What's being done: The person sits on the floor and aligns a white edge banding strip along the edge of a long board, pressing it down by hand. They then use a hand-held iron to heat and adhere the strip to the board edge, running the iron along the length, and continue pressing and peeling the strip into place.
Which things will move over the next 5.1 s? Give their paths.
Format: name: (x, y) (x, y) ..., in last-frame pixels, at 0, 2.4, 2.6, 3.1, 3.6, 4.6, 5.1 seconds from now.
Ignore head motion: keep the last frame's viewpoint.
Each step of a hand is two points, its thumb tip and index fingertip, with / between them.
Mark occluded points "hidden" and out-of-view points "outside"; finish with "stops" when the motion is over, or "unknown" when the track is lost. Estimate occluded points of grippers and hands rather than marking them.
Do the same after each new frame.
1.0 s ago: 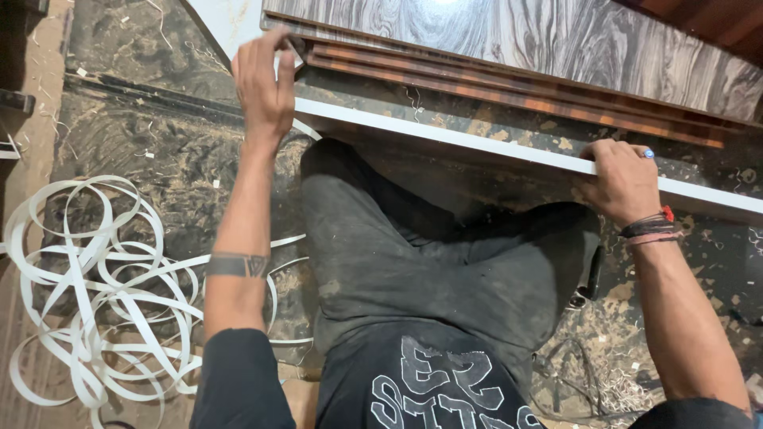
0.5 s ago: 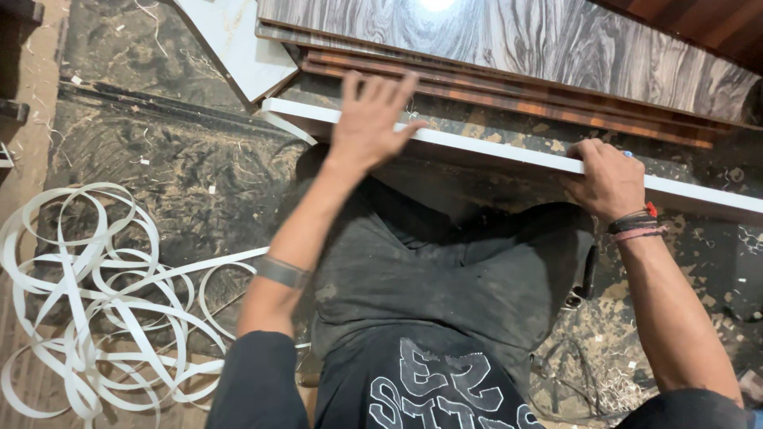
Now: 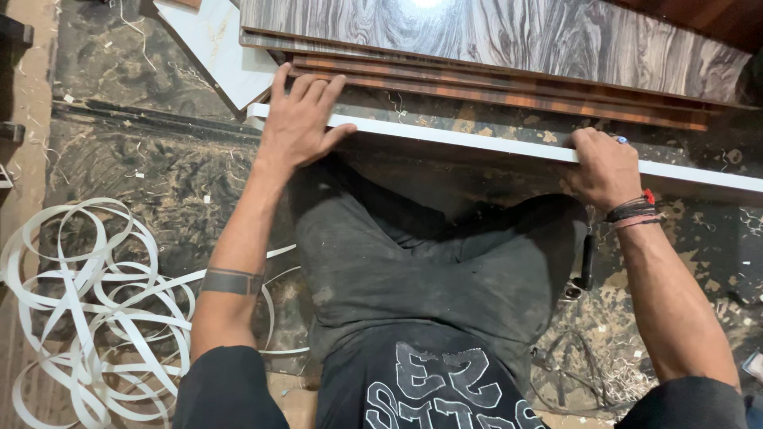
long brown laminated board: (507, 158) (563, 88) (540, 169) (484, 194) (418, 175) (431, 182) (451, 188)
white edge banding strip: (95, 310) hidden (401, 339) (374, 333) (428, 356) (490, 330) (604, 354)
right hand: (563, 171)/(571, 148) (653, 204)/(637, 146) (567, 220)/(555, 182) (522, 218)/(515, 202) (497, 228)/(495, 208) outside/(745, 319) outside

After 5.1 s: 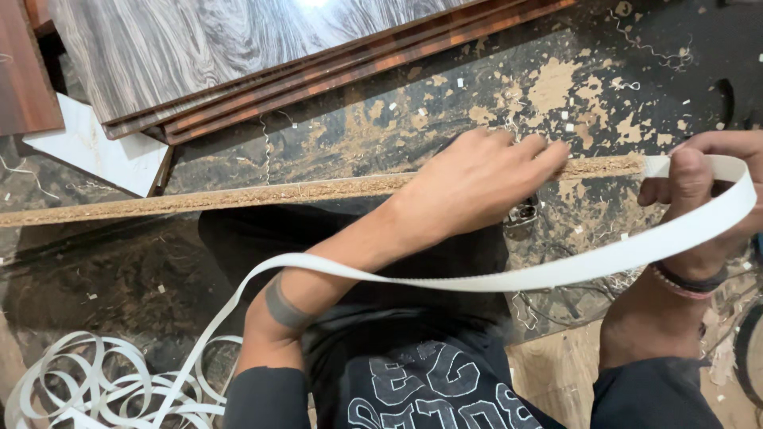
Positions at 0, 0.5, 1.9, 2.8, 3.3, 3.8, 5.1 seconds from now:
long brown laminated board: (292, 194) (302, 185) (306, 182) stops
white edge banding strip: (501, 281) (484, 191) (479, 235) (482, 220) (465, 187) (467, 184) (462, 191)
left hand: (524, 178)/(544, 156) (631, 174)/(636, 145) (628, 166)/(646, 140) (636, 152)/(648, 131) (643, 155)/(657, 130) (632, 163)/(651, 132) (650, 152)/(628, 136)
right hand: (691, 151)/(691, 159) (666, 151)/(679, 150) (626, 166)/(631, 149) (620, 164)/(626, 156) (627, 161)/(623, 156) (628, 165)/(637, 150) (624, 159)/(623, 151)

